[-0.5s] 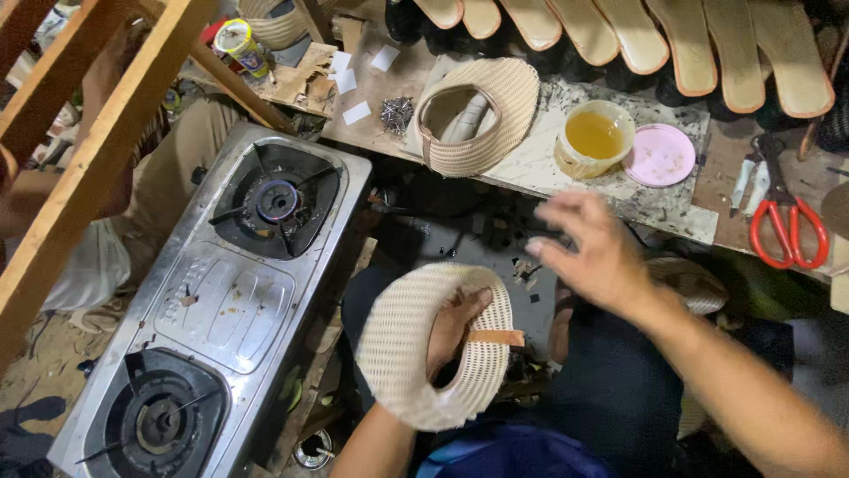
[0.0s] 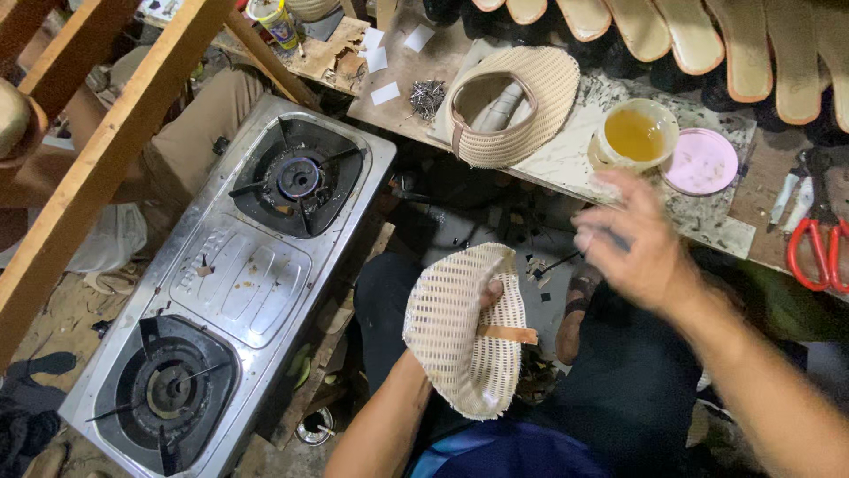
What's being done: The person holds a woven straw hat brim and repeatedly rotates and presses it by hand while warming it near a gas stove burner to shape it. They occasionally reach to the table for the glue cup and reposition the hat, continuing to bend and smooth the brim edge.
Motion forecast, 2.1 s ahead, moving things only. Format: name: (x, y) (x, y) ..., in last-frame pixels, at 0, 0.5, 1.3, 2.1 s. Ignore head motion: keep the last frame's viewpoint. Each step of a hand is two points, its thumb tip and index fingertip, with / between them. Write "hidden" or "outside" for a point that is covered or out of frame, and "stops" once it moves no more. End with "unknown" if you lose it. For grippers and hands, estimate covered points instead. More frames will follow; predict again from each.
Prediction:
cream woven straw piece with brown strap: (462, 332) (474, 337) (440, 344) (522, 331)
left hand: (498, 291)/(500, 269) (525, 294)/(526, 273) (494, 306)/(515, 303) (561, 372)/(571, 367)
right hand: (588, 244)/(586, 230) (573, 344)/(545, 334) (574, 345)/(571, 322) (594, 441)/(652, 399)

